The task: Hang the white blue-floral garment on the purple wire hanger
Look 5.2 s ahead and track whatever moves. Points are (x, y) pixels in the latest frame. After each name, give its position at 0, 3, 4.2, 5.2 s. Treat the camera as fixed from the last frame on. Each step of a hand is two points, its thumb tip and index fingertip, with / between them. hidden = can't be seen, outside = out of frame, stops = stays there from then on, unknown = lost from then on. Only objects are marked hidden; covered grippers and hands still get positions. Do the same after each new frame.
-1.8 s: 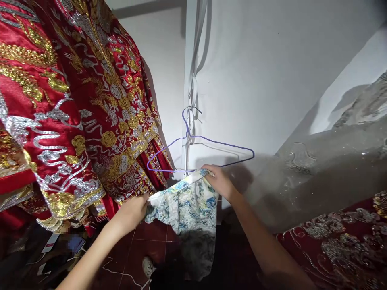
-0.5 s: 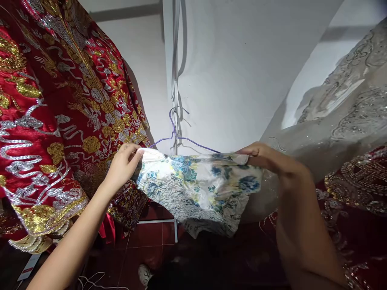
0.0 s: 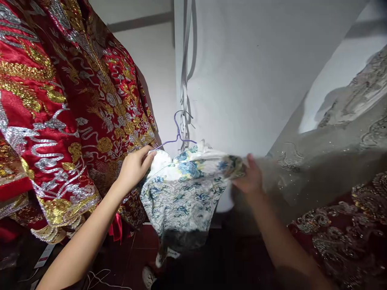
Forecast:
white blue-floral garment: (184, 189) (182, 174) (186, 164) (184, 159)
purple wire hanger: (183, 143) (188, 109) (191, 96) (191, 96)
left hand: (156, 153)/(156, 154) (152, 193)/(150, 187) (196, 194)/(194, 198) (198, 114)/(195, 119)
right hand: (255, 146)/(229, 153) (263, 161)/(262, 156) (201, 119)/(198, 128) (196, 120)/(195, 131)

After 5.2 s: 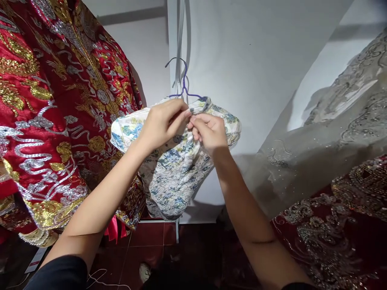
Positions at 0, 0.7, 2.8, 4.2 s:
white blue-floral garment: (178, 157) (189, 176) (125, 212) (183, 185)
purple wire hanger: (186, 93) (186, 93) (158, 118) (197, 92)
left hand: (191, 113)/(189, 117) (158, 161)/(158, 163) (59, 212)/(71, 231) (130, 135)/(132, 127)
right hand: (190, 118)/(189, 130) (193, 191)/(195, 204) (141, 153)/(154, 135) (228, 147)/(222, 139)

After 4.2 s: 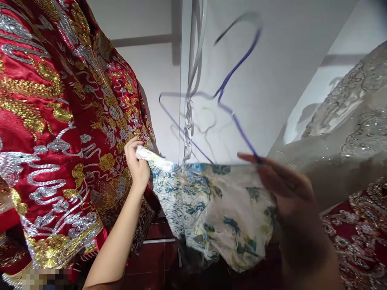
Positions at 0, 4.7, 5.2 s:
white blue-floral garment: (209, 209) (190, 201) (188, 196)
purple wire hanger: (218, 113) (172, 129) (179, 121)
left hand: (142, 152)/(145, 144) (146, 195)/(141, 189) (148, 192)/(142, 185)

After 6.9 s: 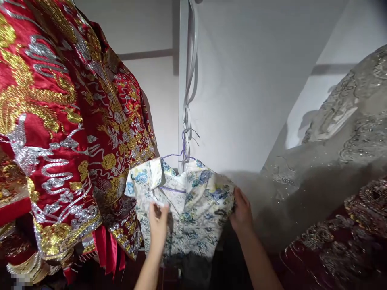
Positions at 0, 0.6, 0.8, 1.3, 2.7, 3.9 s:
white blue-floral garment: (184, 213) (176, 205) (172, 205) (184, 202) (192, 204) (178, 235)
left hand: (166, 202)/(161, 207) (171, 214)/(174, 216) (167, 215)/(172, 215) (185, 231)/(186, 239) unknown
right hand: (236, 187)/(231, 187) (178, 226)/(178, 236) (179, 222)/(180, 236) (183, 213)/(183, 225) (188, 219)/(193, 231) (190, 197)/(185, 185)

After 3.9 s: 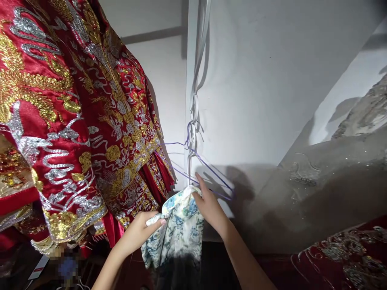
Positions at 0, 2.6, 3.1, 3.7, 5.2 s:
white blue-floral garment: (180, 230) (192, 206) (207, 270) (215, 240) (182, 214)
purple wire hanger: (192, 159) (188, 149) (173, 197) (224, 164) (199, 154)
left hand: (164, 219)/(155, 229) (167, 157)/(165, 159) (183, 176)/(185, 180) (171, 184)/(178, 185) (169, 225)/(172, 218)
right hand: (195, 193)/(190, 180) (275, 161)/(243, 156) (222, 203)/(205, 202) (267, 183)/(258, 182) (209, 216)/(203, 212)

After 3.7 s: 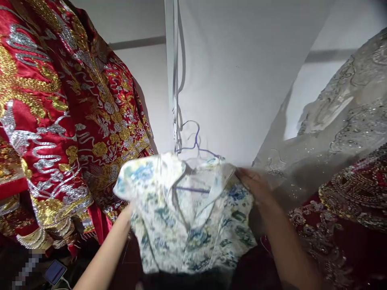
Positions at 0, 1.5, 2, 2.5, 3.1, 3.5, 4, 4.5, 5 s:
white blue-floral garment: (190, 222) (165, 204) (163, 200) (161, 192) (183, 190) (179, 192) (172, 187) (172, 178) (182, 188)
purple wire hanger: (196, 155) (177, 148) stops
left hand: (154, 176)/(162, 177) (154, 215)/(158, 210) (156, 211)/(165, 209) (147, 202)/(147, 200) (177, 221)/(178, 222) (188, 226)/(189, 233) (170, 183)/(172, 171) (145, 150)/(147, 151) (139, 188)/(140, 186)
right hand: (234, 171)/(229, 172) (185, 201)/(182, 200) (172, 209)/(175, 218) (167, 204)/(171, 214) (174, 217)/(175, 229) (191, 182)/(189, 191) (184, 162)/(177, 168) (179, 179)/(177, 186) (179, 205)/(178, 216)

